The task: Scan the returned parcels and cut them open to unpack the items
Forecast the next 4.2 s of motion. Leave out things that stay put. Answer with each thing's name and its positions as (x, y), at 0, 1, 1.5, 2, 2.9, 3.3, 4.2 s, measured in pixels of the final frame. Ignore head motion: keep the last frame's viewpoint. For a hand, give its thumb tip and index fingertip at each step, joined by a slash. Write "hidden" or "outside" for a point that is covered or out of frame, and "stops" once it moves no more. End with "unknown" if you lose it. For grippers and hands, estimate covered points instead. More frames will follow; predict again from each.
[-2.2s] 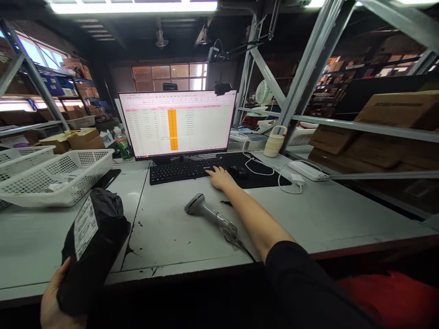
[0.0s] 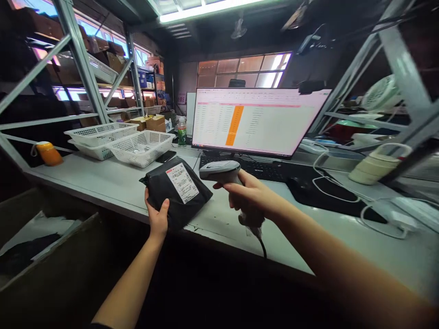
black plastic mailer bag: (176, 192) (172, 194) (171, 195) (176, 198) (192, 210) stops
grey barcode scanner: (232, 186) (241, 199) stops
slim black utility knife: (281, 214) (281, 214) (281, 214) (281, 214) (235, 206) (232, 212) (229, 211)
right hand: (222, 186)/(223, 178) (272, 178)/(270, 174) (268, 176)/(264, 172) (285, 211)/(275, 198) (232, 200)/(231, 197) (227, 206)/(225, 203) (227, 208)/(221, 205)

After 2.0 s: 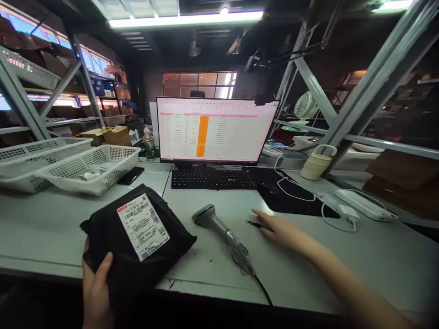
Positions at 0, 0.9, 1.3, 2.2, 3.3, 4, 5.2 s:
black plastic mailer bag: (137, 242) (159, 262) (159, 258) (156, 263) (161, 262) (162, 265) (166, 271)
slim black utility knife: (259, 226) (215, 242) (211, 247) (209, 248) (203, 247) (200, 245) (207, 249)
left hand: (113, 245)/(95, 233) (165, 325)/(181, 322) (160, 227)/(162, 211) (166, 222)/(168, 212) (183, 260)/(174, 269) (187, 233)/(187, 232) (194, 238)/(191, 240)
right hand: (262, 224)/(250, 209) (209, 235)/(208, 229) (205, 243)/(202, 235) (205, 247)/(197, 239) (202, 251)/(191, 244) (201, 253)/(190, 244) (207, 252)/(193, 243)

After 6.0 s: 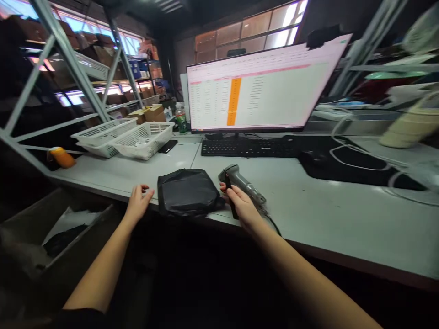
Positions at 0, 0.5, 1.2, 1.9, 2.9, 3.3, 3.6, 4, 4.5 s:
black plastic mailer bag: (188, 193) (182, 199) (190, 191) (203, 193) (217, 192) (211, 202) (212, 214) (212, 210) (212, 209)
slim black utility knife: (230, 196) (220, 205) hidden hidden hidden hidden (300, 196) stops
bunch of light blue pouches: hidden hidden hidden hidden (205, 176) (195, 183) (200, 195) stops
left hand: (154, 188)/(152, 188) (171, 186)/(167, 175) (181, 176)/(179, 167) (188, 172)/(191, 174) (195, 175)/(201, 172) (190, 179)/(193, 183) (179, 176)/(185, 175) (197, 197)/(188, 205) (187, 198)/(185, 194)
right hand: (224, 187)/(219, 189) (215, 200)/(208, 202) unknown

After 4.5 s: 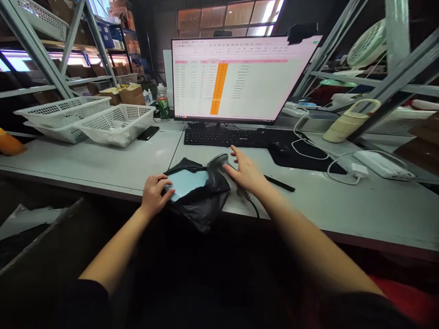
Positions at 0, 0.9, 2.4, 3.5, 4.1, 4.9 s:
black plastic mailer bag: (198, 196) (188, 193) (183, 184) (182, 182) (176, 175) (178, 174)
grey barcode scanner: (225, 171) (225, 171) (225, 171) (246, 182) (244, 167) (244, 167)
bunch of light blue pouches: (187, 184) (182, 183) (185, 176) (185, 176) (181, 171) (181, 170)
left hand: (171, 187)/(169, 183) (208, 231)/(207, 207) (199, 203)/(205, 203) (200, 205)/(206, 202) (180, 194)/(183, 192) (183, 196)/(186, 195)
right hand: (222, 167)/(227, 149) (224, 209)/(204, 188) (226, 193)/(220, 179) (238, 183)/(225, 166) (250, 154)/(247, 150) (219, 151)/(208, 141)

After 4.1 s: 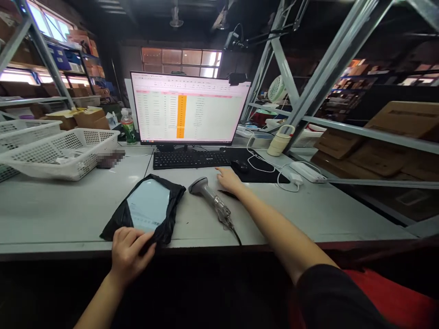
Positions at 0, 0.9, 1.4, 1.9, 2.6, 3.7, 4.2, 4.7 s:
black plastic mailer bag: (143, 212) (146, 209) (99, 248) (132, 222) (131, 218) (153, 248) (155, 255) (155, 237)
bunch of light blue pouches: (148, 206) (149, 204) (87, 231) hidden hidden (141, 206) (143, 210) (144, 203)
right hand: (217, 174)/(214, 169) (188, 175)/(176, 165) (155, 237)/(149, 210) (154, 228)/(151, 203) (160, 211)/(156, 194) (159, 220)/(152, 206) (165, 225)/(163, 205) (175, 223)/(178, 217)

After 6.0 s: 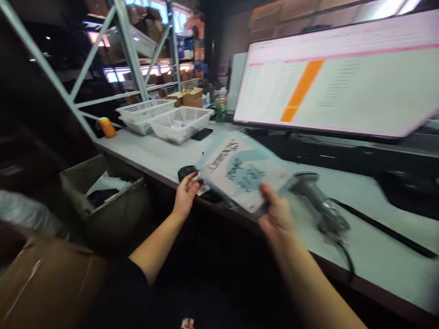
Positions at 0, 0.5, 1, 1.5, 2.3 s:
black plastic mailer bag: (195, 181) (89, 199) (111, 193) stops
bunch of light blue pouches: (244, 174) (254, 179) (223, 191) (229, 192) (229, 197)
left hand: (196, 181)/(194, 173) (125, 164)/(117, 162) (201, 162)/(202, 162) (206, 162)/(205, 163) (206, 167)/(202, 162)
right hand: (261, 182)/(262, 177) (268, 186)/(269, 183) (232, 214)/(234, 192) (248, 216)/(242, 200) (256, 224)/(258, 198)

